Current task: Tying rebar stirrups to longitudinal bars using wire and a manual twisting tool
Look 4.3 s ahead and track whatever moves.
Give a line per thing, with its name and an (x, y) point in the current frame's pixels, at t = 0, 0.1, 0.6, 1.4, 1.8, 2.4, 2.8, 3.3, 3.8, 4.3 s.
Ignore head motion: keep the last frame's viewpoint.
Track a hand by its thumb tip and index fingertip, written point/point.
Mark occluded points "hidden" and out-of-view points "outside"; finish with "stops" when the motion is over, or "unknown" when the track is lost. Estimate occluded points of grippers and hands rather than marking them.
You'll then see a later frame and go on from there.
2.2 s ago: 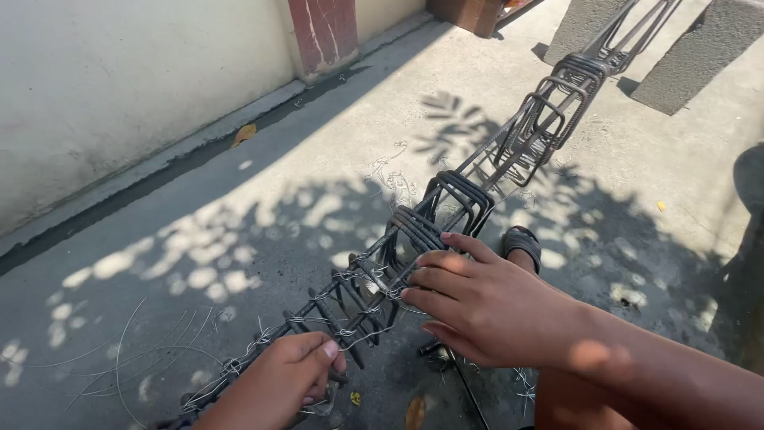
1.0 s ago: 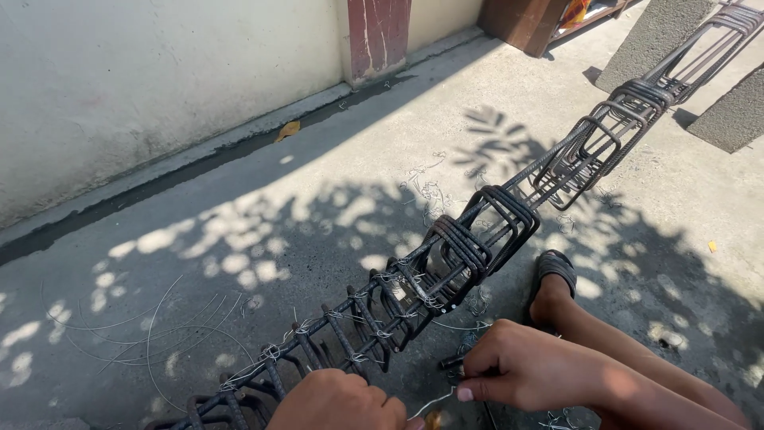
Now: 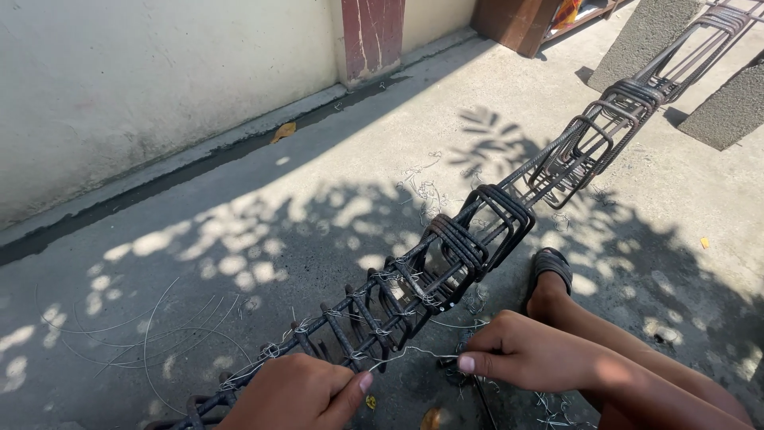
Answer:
piece of silver tie wire: (415, 350) (417, 357) (422, 339) (453, 351) (484, 287) (512, 263) (486, 264) (479, 272) (462, 275) (462, 269)
left hand: (366, 381)/(329, 422) (363, 391)/(327, 427) (381, 392)/(347, 428) (411, 353)/(430, 382) (438, 275)/(460, 276) (460, 232)/(470, 251) (456, 229)/(465, 251) (448, 246)/(457, 277) (434, 269)/(450, 301) (467, 234)/(490, 249)
right hand: (462, 361)/(508, 373) (473, 358)/(515, 386) (456, 339)/(496, 354) (486, 349)/(523, 357) (514, 277)/(514, 305) (548, 245)/(496, 243) (514, 257)/(489, 260) (502, 296)/(527, 315) (495, 277)/(509, 296) (490, 269)/(482, 291)

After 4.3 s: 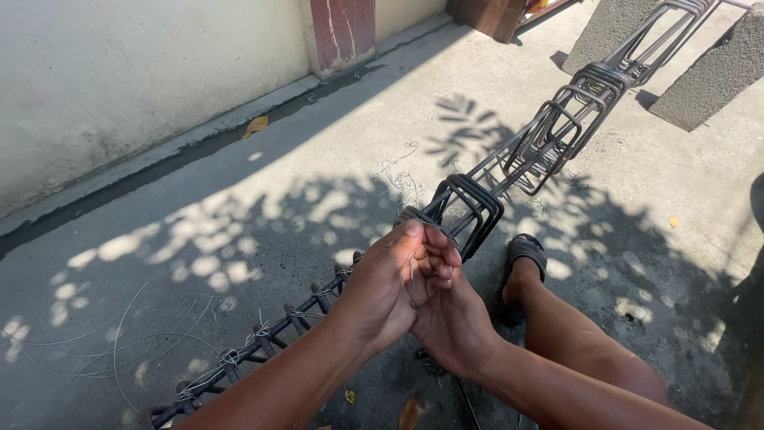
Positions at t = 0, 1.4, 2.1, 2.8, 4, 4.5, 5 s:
piece of silver tie wire: (414, 263) (396, 319) (419, 298) (443, 276) (479, 310) (472, 319) (435, 314)
left hand: (416, 227)/(439, 242) (395, 361)/(381, 318) outside (461, 319)/(438, 290) (489, 331)/(491, 338) (481, 341)/(477, 364) (454, 335)/(455, 353)
right hand: (445, 261)/(437, 284) (413, 356)/(399, 324) (507, 280)/(513, 270) (464, 317)/(475, 327) (474, 276)/(457, 271) (434, 274)/(427, 281) (413, 290)/(410, 287)

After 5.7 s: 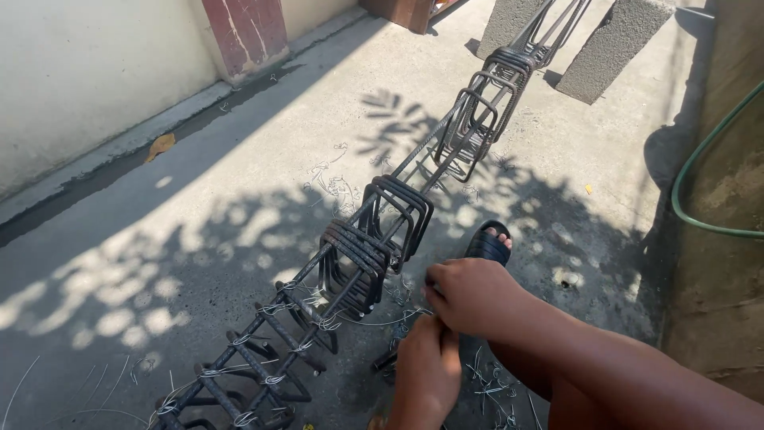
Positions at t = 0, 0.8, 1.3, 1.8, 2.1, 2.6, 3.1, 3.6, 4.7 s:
piece of silver tie wire: (430, 313) (462, 312) (472, 352) (402, 333) (378, 340) (424, 384) (384, 338) (400, 264) (277, 272)
left hand: (450, 334)/(452, 334) (466, 323)/(474, 333) (457, 363)/(458, 361) (372, 370)/(365, 385) (362, 364)/(353, 392) (423, 414)/outside (376, 344)/(374, 381) (324, 305)/(327, 264) (264, 265)/(271, 253)
right hand: (429, 293)/(444, 293) (475, 320)/(486, 339) (484, 351)/(499, 370) (429, 248)/(421, 269) (371, 290)/(367, 327) (371, 326)/(355, 374) (392, 357)/(406, 362) (435, 251)/(455, 283) (358, 271)/(368, 261)

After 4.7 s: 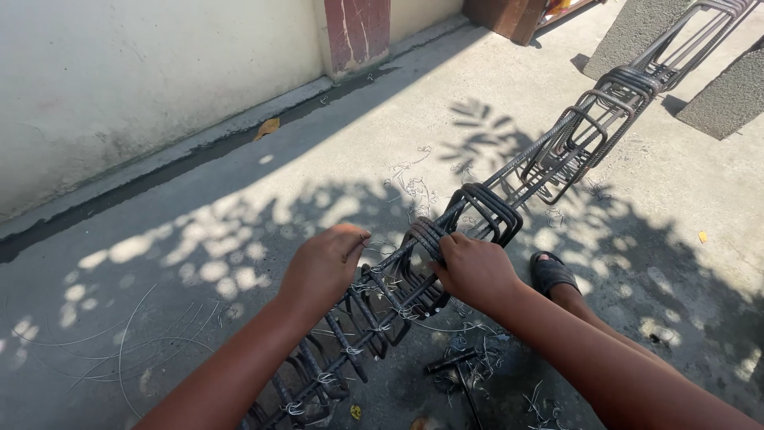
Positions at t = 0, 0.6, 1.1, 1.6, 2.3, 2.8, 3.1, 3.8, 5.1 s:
piece of silver tie wire: (372, 248) (381, 259) (383, 262) (378, 260) (375, 251) (374, 252) (377, 252) (406, 238) (395, 262)
square rebar stirrup: (424, 263) (427, 265) (413, 278) (407, 279) (400, 280) (400, 280) (400, 280) hidden (402, 291)
left hand: (364, 240)/(368, 231) (371, 259)/(379, 250) (370, 259)/(376, 249) (371, 256)/(377, 248) (368, 244)/(368, 250) (371, 244)/(374, 251) (370, 238)/(378, 255) (403, 243)/(402, 248) (391, 254)/(391, 248)
right hand: (440, 263)/(450, 256) (441, 262)/(452, 255) (429, 270)/(439, 267) (419, 278)/(433, 279) (428, 254)/(444, 281) (426, 252)/(425, 262) (429, 249)/(419, 264) (406, 249)/(409, 260) (413, 284)/(418, 280)

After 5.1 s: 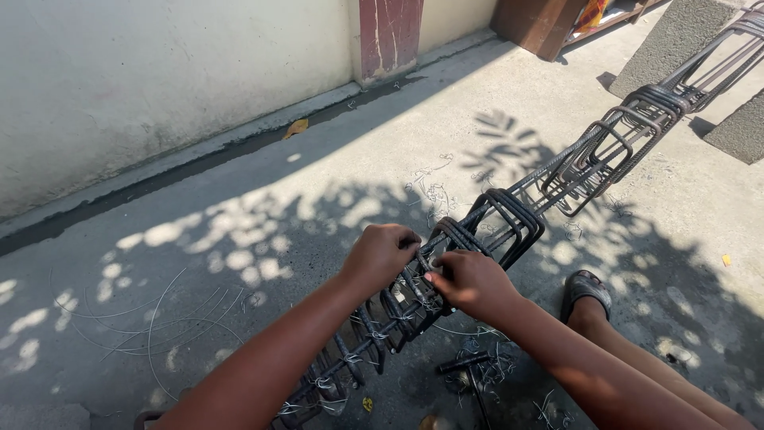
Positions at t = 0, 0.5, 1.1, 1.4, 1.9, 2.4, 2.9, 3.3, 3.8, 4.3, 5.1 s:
left hand: (415, 245)/(416, 240) (418, 248)/(421, 235) (415, 240)/(421, 237) (415, 241)/(422, 236) (415, 240)/(420, 235) (408, 241)/(415, 235) (414, 245)/(421, 239) (413, 241)/(421, 237) (412, 243)/(418, 239) (421, 261)/(423, 262) (417, 246)/(417, 245)
right hand: (434, 275)/(438, 273) (438, 252)/(438, 245) (452, 308)/(443, 265) (449, 308)/(443, 274) (443, 295)/(442, 266) (428, 250)/(428, 244) (436, 251)/(436, 249) (440, 253)/(438, 243) (429, 243)/(425, 237) (412, 243)/(409, 240) (428, 282)/(437, 292)

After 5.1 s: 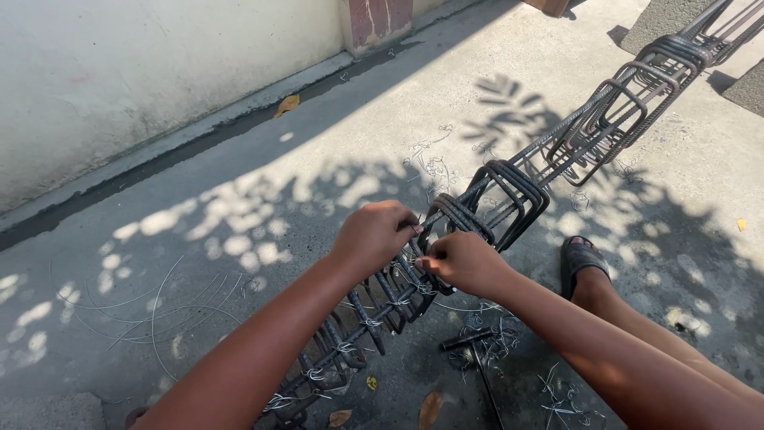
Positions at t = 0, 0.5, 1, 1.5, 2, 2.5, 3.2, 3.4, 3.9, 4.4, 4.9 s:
black T-handled twisting tool: (479, 363) (479, 363) (479, 363) (479, 363) (479, 363) (479, 363) (479, 363) (479, 363) (481, 368) outside (491, 356)
bunch of short wire scraps: (560, 398) (560, 398) (560, 398) (560, 398) (560, 398) (560, 398) (560, 398) (560, 398) (560, 398) outside (503, 388)
left hand: (410, 227)/(411, 225) (409, 228)/(410, 222) (411, 242)/(401, 227) (412, 243)/(404, 226) (409, 244)/(408, 221) (406, 242)/(403, 221) (359, 232)/(364, 221) (336, 233)/(343, 225) (313, 242)/(320, 238) (288, 278)/(299, 276) (277, 276)/(288, 276)
right hand: (424, 263)/(434, 272) (431, 260)/(439, 264) (430, 256)/(435, 260) (432, 255)/(432, 258) (447, 291)/(438, 263) (442, 287)/(436, 258) (492, 330)/(494, 330) (468, 348)/(463, 339) (484, 345)/(473, 344) (583, 310)/(574, 320) (517, 341)/(515, 342)

